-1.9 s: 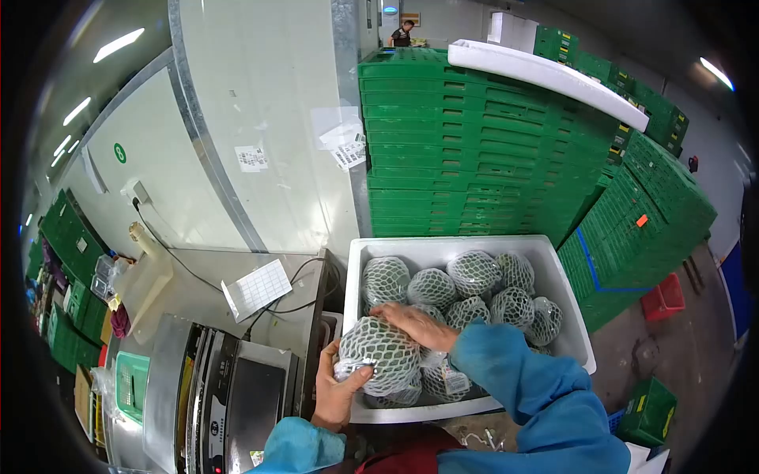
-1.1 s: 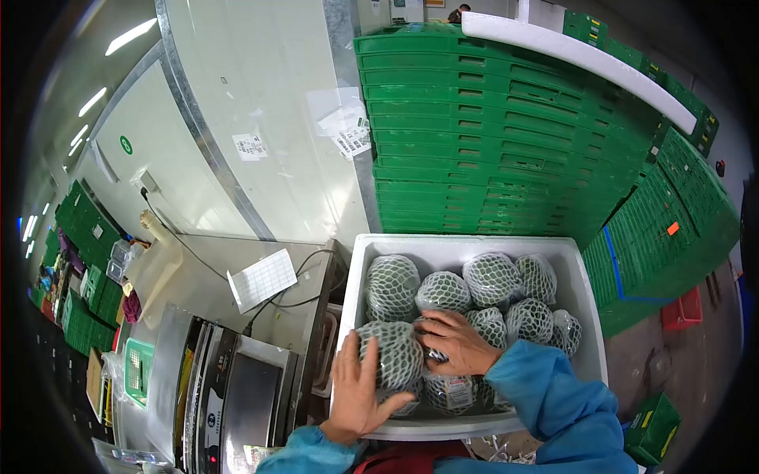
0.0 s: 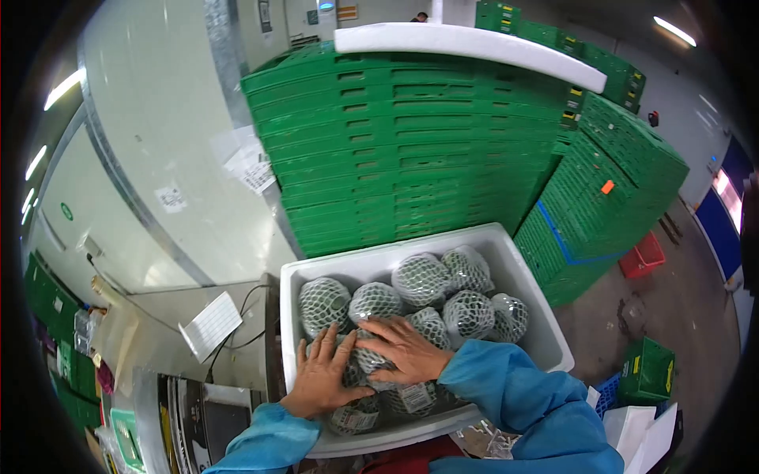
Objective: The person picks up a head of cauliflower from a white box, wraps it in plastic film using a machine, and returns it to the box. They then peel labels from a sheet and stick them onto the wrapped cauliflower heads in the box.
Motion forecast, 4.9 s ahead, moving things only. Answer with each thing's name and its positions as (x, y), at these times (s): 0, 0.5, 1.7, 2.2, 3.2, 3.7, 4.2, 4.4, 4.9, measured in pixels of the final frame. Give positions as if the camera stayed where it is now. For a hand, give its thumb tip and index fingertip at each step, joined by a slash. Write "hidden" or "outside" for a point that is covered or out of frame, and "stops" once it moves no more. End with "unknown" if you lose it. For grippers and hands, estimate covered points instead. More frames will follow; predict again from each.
left hand: (369, 392)/(350, 335) (346, 330)/(332, 290) (312, 332)/(296, 299) unknown
right hand: (373, 374)/(362, 342) (378, 305)/(378, 281) (476, 250)/(472, 232) (175, 461)/(171, 459) unknown

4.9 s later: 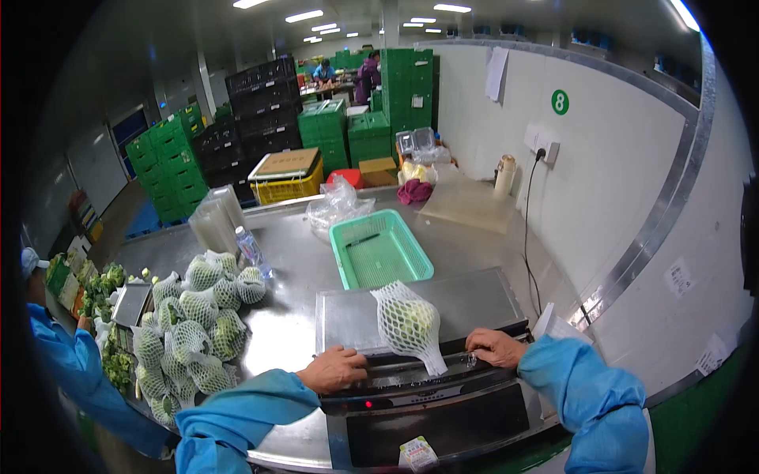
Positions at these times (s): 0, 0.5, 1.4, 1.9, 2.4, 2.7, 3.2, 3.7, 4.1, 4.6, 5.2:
cauliflower head in white foam net: (408, 322) (408, 322) (407, 371) (415, 449) (409, 436) (408, 434) outside outside outside outside hidden
clear plastic wrapping film: (415, 370) (422, 308) (409, 375) (428, 433) (410, 434) (420, 415) hidden hidden hidden hidden hidden
left hand: (355, 381)/(363, 377) (340, 326)/(356, 304) (385, 390)/(390, 345) (382, 448)/(394, 450) (353, 433)/(353, 444) (383, 435)/(374, 435) outside/(404, 460) outside outside outside outside
right hand: (475, 356)/(471, 353) (502, 297)/(498, 283) (437, 382)/(427, 350) (450, 432)/(450, 430) (460, 406)/(460, 414) (436, 419)/(436, 413) (394, 473)/(387, 464) outside outside outside unknown

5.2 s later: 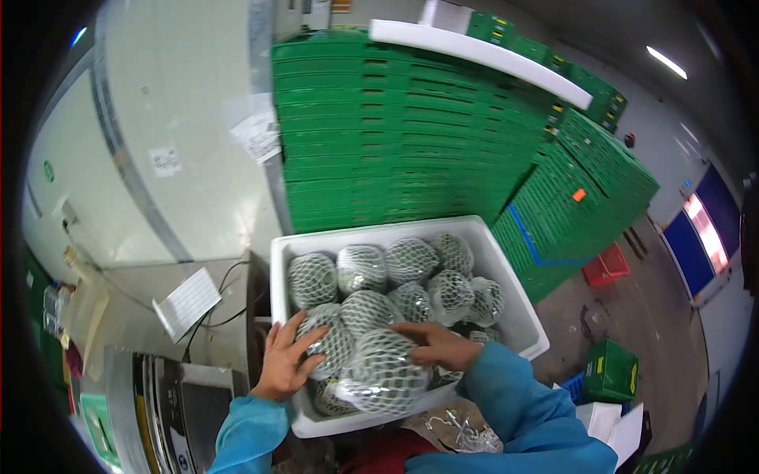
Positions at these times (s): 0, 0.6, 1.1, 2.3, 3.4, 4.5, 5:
cauliflower head in white foam net: (384, 371) (499, 331) (501, 329) hidden hidden hidden hidden
left hand: (323, 361)/(322, 331) (341, 362)/(335, 329) (482, 306)/(499, 289) unknown
right hand: (411, 354)/(396, 329) (507, 322)/(503, 311) (511, 320)/(508, 310) (173, 464)/(168, 457) outside/(143, 472) (124, 443)/(112, 422) (149, 412)/(147, 422)

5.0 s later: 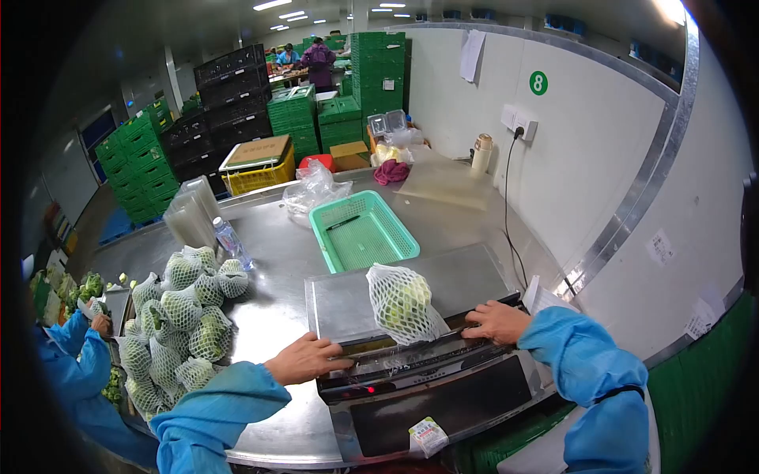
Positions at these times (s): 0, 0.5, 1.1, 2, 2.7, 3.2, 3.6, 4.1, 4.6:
cauliflower head in white foam net: (401, 303) (401, 303) (401, 303) (403, 344) (395, 416) (392, 417) (437, 466) outside outside
clear plastic wrapping film: (409, 355) (411, 355) (445, 309) (405, 349) (411, 400) (400, 391) hidden hidden hidden
left hand: (329, 369)/(348, 363) (345, 365)/(349, 360) (336, 343)/(358, 328) (385, 374)/(388, 344) (353, 428)/(360, 431) (372, 414)/(365, 416) outside/(407, 473) outside (450, 452)/(458, 452)
right hand: (484, 335)/(470, 333) (478, 332)/(467, 332) (514, 277)/(509, 260) (427, 361)/(421, 349) (457, 372)/(452, 385) (415, 391)/(418, 389) (413, 438)/(405, 441) outside outside/(430, 463)

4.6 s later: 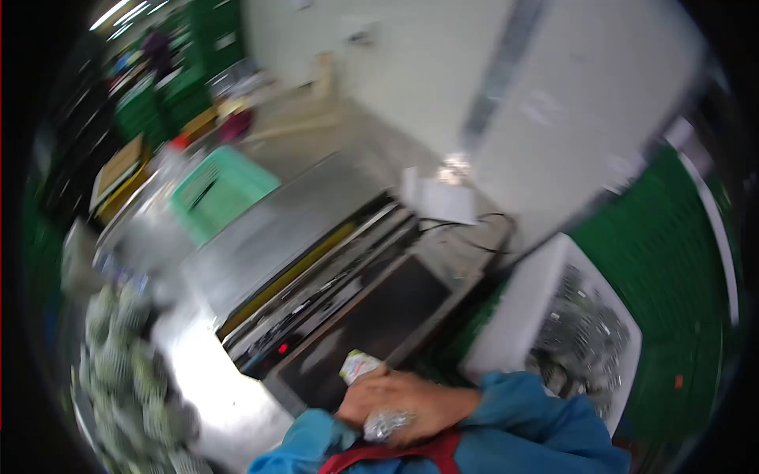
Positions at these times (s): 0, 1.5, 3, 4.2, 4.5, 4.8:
cauliflower head in white foam net: (387, 421) (591, 393) hidden hidden hidden hidden
cauliflower head in white foam net: hidden hidden (185, 359) (242, 253) stops
clear plastic wrapping film: hidden hidden hidden (295, 295) (283, 306) (179, 216)
left hand: (389, 381)/(400, 377) (581, 396)/(570, 388) (170, 377)/(158, 360) (233, 338)/(251, 325) (234, 358)/(239, 353) (134, 296)/(129, 274)
right hand: (394, 436)/(368, 404) (587, 404)/(607, 389) (245, 337)/(247, 321) (345, 250)/(339, 250) (353, 245)/(350, 247) (277, 150)/(263, 134)

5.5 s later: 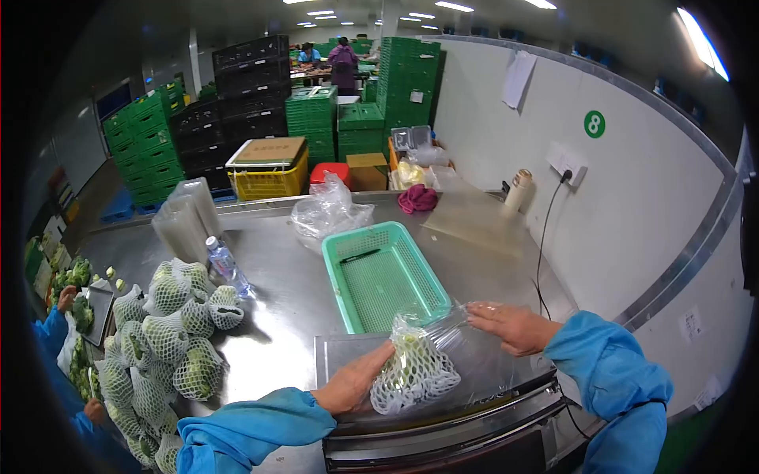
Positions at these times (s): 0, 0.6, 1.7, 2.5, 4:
cauliflower head in white foam net: (413, 372) (411, 368) outside outside outside
clear plastic wrapping film: (433, 344) (434, 344) outside (427, 473) hidden
left hand: (378, 387)/(392, 349) (385, 386)/(390, 337) outside outside outside
right hand: (504, 338)/(478, 313) (491, 346)/(466, 318) outside outside/(443, 468) unknown

